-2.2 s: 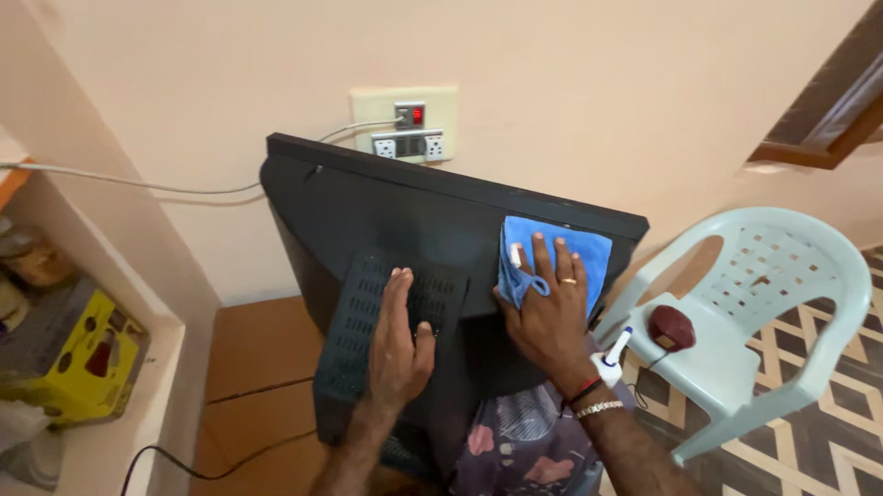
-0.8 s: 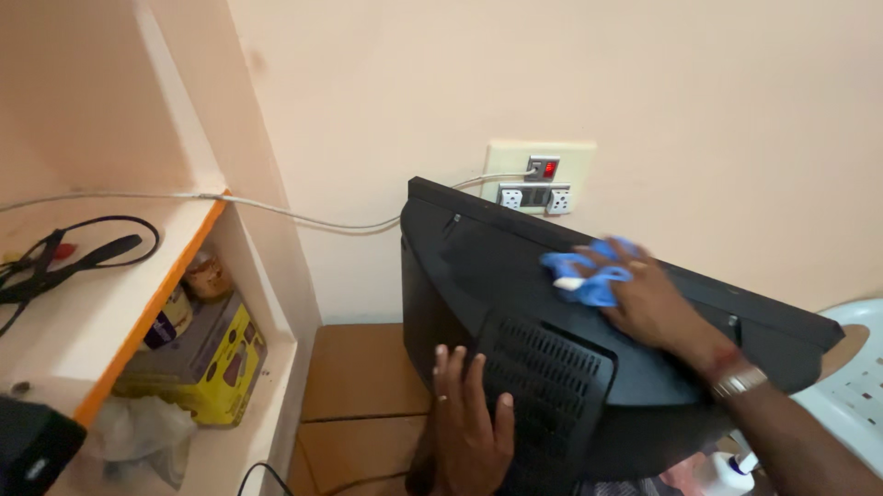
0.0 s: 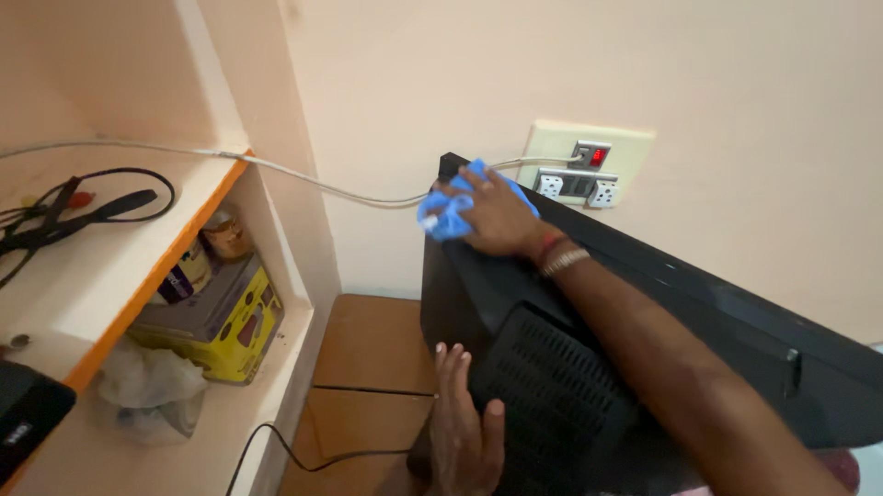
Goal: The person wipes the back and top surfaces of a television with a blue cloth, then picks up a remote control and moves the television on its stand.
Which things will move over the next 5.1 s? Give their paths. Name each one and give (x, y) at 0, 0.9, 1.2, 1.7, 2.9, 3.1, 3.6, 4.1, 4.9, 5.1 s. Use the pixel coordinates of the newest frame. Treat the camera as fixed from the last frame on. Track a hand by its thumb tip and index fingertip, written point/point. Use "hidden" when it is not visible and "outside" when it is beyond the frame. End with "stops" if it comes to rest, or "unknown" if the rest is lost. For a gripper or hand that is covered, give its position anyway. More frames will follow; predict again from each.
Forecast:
blue cleaning cloth: (462, 204) (699, 359) (795, 339) (810, 338) (871, 431) (789, 472) (791, 459) (824, 473) (802, 455) (825, 454)
left hand: (491, 391)/(462, 353) (596, 356)/(578, 297) (695, 346)/(692, 277) (731, 318)/(750, 272) (754, 343)/(777, 286) (751, 345)/(777, 286) (753, 351)/(793, 290) (757, 358)/(788, 293) (813, 373)/(800, 324) (829, 386)/(841, 329)
right hand: (453, 233)/(430, 213) (661, 368)/(670, 313) (781, 359)/(776, 318) (788, 355)/(790, 321) (848, 426)/(852, 410) (761, 462)/(790, 451) (764, 448)/(803, 443) (803, 461)/(832, 456) (805, 457)/(771, 439) (816, 447)/(806, 434)

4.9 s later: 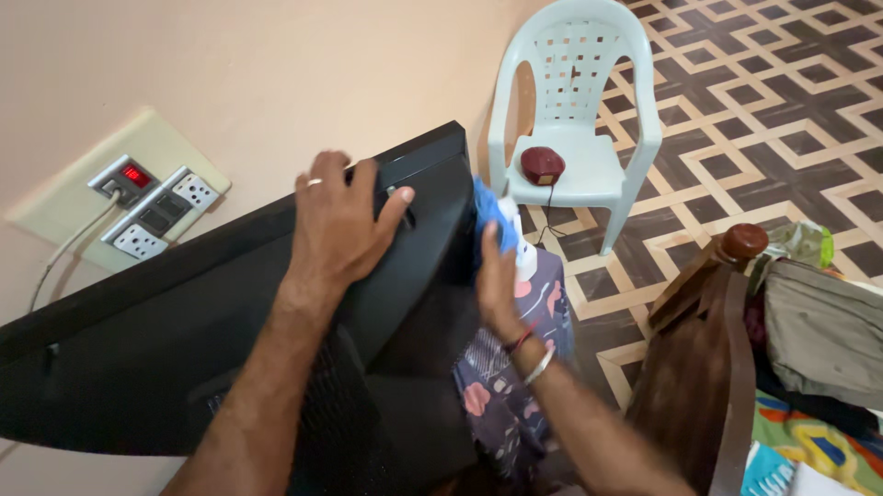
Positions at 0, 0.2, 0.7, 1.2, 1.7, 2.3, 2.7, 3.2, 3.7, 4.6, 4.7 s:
blue cleaning cloth: (493, 220) (495, 211) (484, 230) (485, 209) (496, 248) (497, 232) (494, 268) (494, 262) (491, 272) (439, 354) (428, 366)
left hand: (407, 196)/(372, 167) (423, 193)/(391, 145) (427, 192)/(387, 135) (428, 194)/(383, 131) (424, 193)/(380, 126) (421, 190)/(373, 129) (428, 197)/(379, 132) (431, 192)/(378, 126) (430, 196)/(378, 131) (436, 195)/(391, 134) (434, 193)/(386, 135)
right hand: (490, 224)/(478, 227) (484, 215)/(480, 207) (489, 239)/(487, 228) (490, 214)/(488, 201) (499, 267)/(497, 247) (498, 231)/(494, 231) (494, 269)/(491, 250) (496, 265)/(491, 250) (494, 286)/(488, 263) (430, 415)/(424, 373) (419, 425)/(417, 366)

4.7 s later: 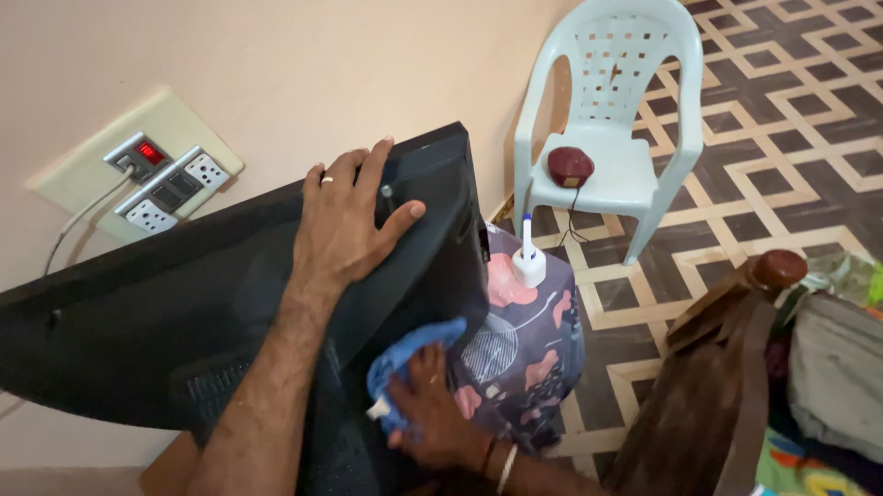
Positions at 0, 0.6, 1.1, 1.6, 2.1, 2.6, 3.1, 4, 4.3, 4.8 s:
blue cleaning cloth: (408, 369) (417, 364) (410, 364) (409, 333) (375, 309) (463, 348) (487, 336) (503, 275) (502, 301) (504, 289)
left hand: (422, 205)/(382, 141) (422, 207)/(386, 141) (430, 214)/(394, 148) (427, 225)/(390, 155) (345, 184)/(343, 128) (421, 221)/(396, 152) (453, 263)/(452, 193) (448, 269)/(450, 191) (450, 270)/(448, 195) (443, 270)/(442, 194)
right hand: (390, 427)/(397, 368) (396, 408)/(407, 359) (389, 380)/(422, 333) (377, 380)/(400, 331) (322, 340)/(326, 295) (427, 362)/(453, 328) (478, 323)/(479, 319) (501, 268)/(498, 257) (509, 282)/(503, 280) (511, 277)/(505, 270)

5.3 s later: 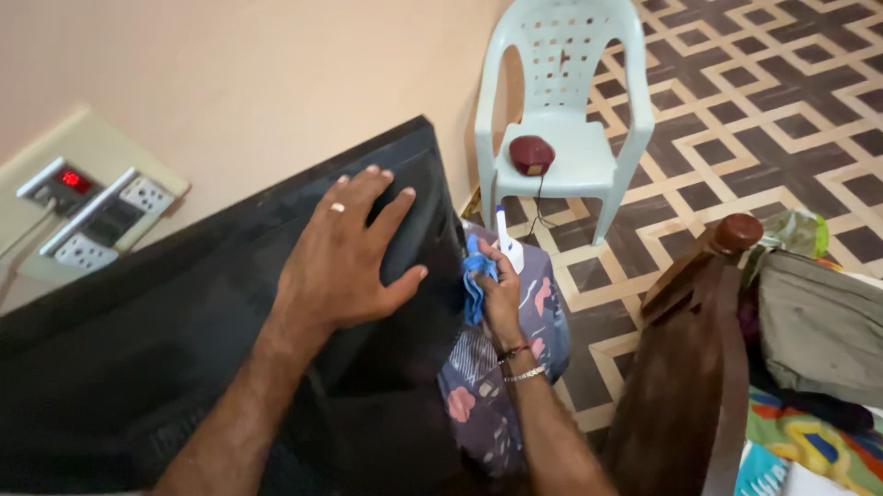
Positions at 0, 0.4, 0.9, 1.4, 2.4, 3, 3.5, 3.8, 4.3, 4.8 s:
blue cleaning cloth: (476, 278) (476, 283) (466, 240) (398, 319) (404, 434) (412, 423) (380, 445) (457, 402) (462, 416) (455, 473)
left hand: (419, 271)/(406, 193) (413, 270)/(397, 192) (413, 268)/(397, 192) (346, 255)/(342, 178) (379, 291)/(350, 222) (370, 369)/(374, 299) (382, 369)/(382, 298) stops
right hand: (475, 277)/(479, 248) (476, 280)/(478, 254) (460, 244)/(457, 240) (378, 338)/(361, 307) (402, 456)/(385, 420) (405, 435)/(396, 404) (383, 485)/(379, 415) (449, 412)/(448, 396) (457, 426)/(458, 411) (445, 488)/(445, 447)

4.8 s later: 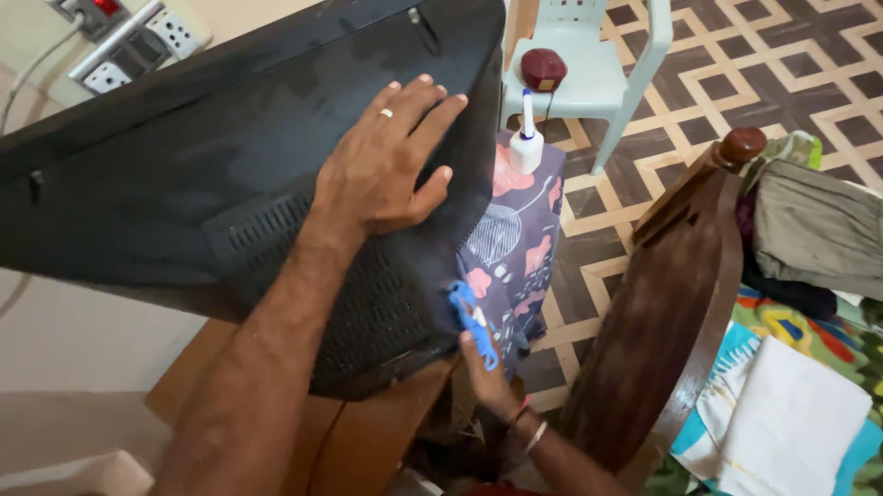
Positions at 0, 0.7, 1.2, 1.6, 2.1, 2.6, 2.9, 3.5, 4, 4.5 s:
blue cleaning cloth: (472, 322) (471, 299) (462, 314) (425, 259) (456, 320) (431, 346) (458, 341) (316, 275) (286, 225) (422, 386)
left hand: (446, 174)/(457, 95) (438, 161)/(442, 92) (391, 137)/(386, 52) (392, 135)/(386, 47) (395, 139)/(386, 55) (407, 141)/(382, 45) (393, 225)/(361, 158) (291, 365)/(235, 351) (280, 386)/(251, 350) (260, 422)/(254, 369)
right hand: (463, 332)/(462, 303) (473, 305)/(467, 289) (459, 330)/(461, 291) (433, 244)/(431, 247) (439, 356)/(464, 309) (456, 361)/(425, 357) (475, 358)/(451, 350) (321, 312)/(278, 270) (286, 268)/(234, 223) (425, 407)/(376, 414)

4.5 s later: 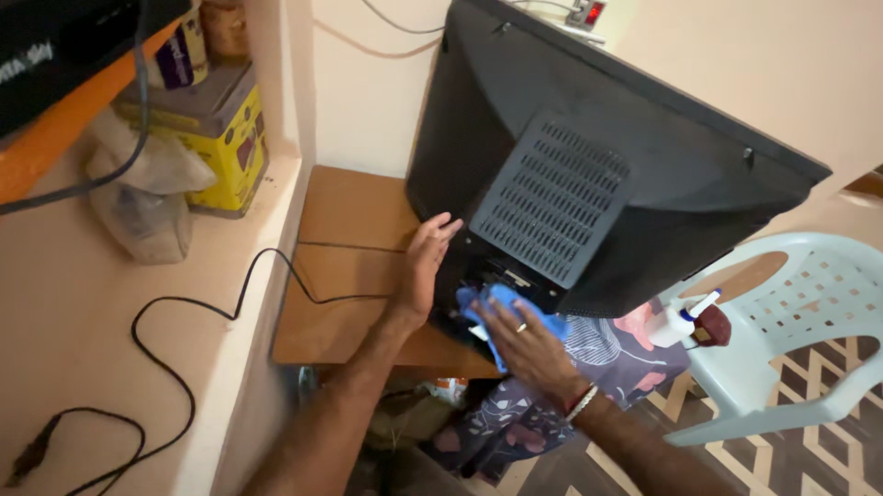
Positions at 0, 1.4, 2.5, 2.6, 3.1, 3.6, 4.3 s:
blue cleaning cloth: (510, 320) (511, 333) (483, 355) (498, 362) (474, 349) (478, 352) (522, 347)
left hand: (431, 231)/(447, 214) (427, 243)/(436, 226) (437, 293)/(429, 248) stops
right hand: (492, 335)/(473, 302) (501, 351)/(495, 328) (466, 359)/(473, 335) (476, 360)/(486, 343) (455, 358)/(458, 340) (465, 368)/(463, 341) (527, 371)/(524, 343)

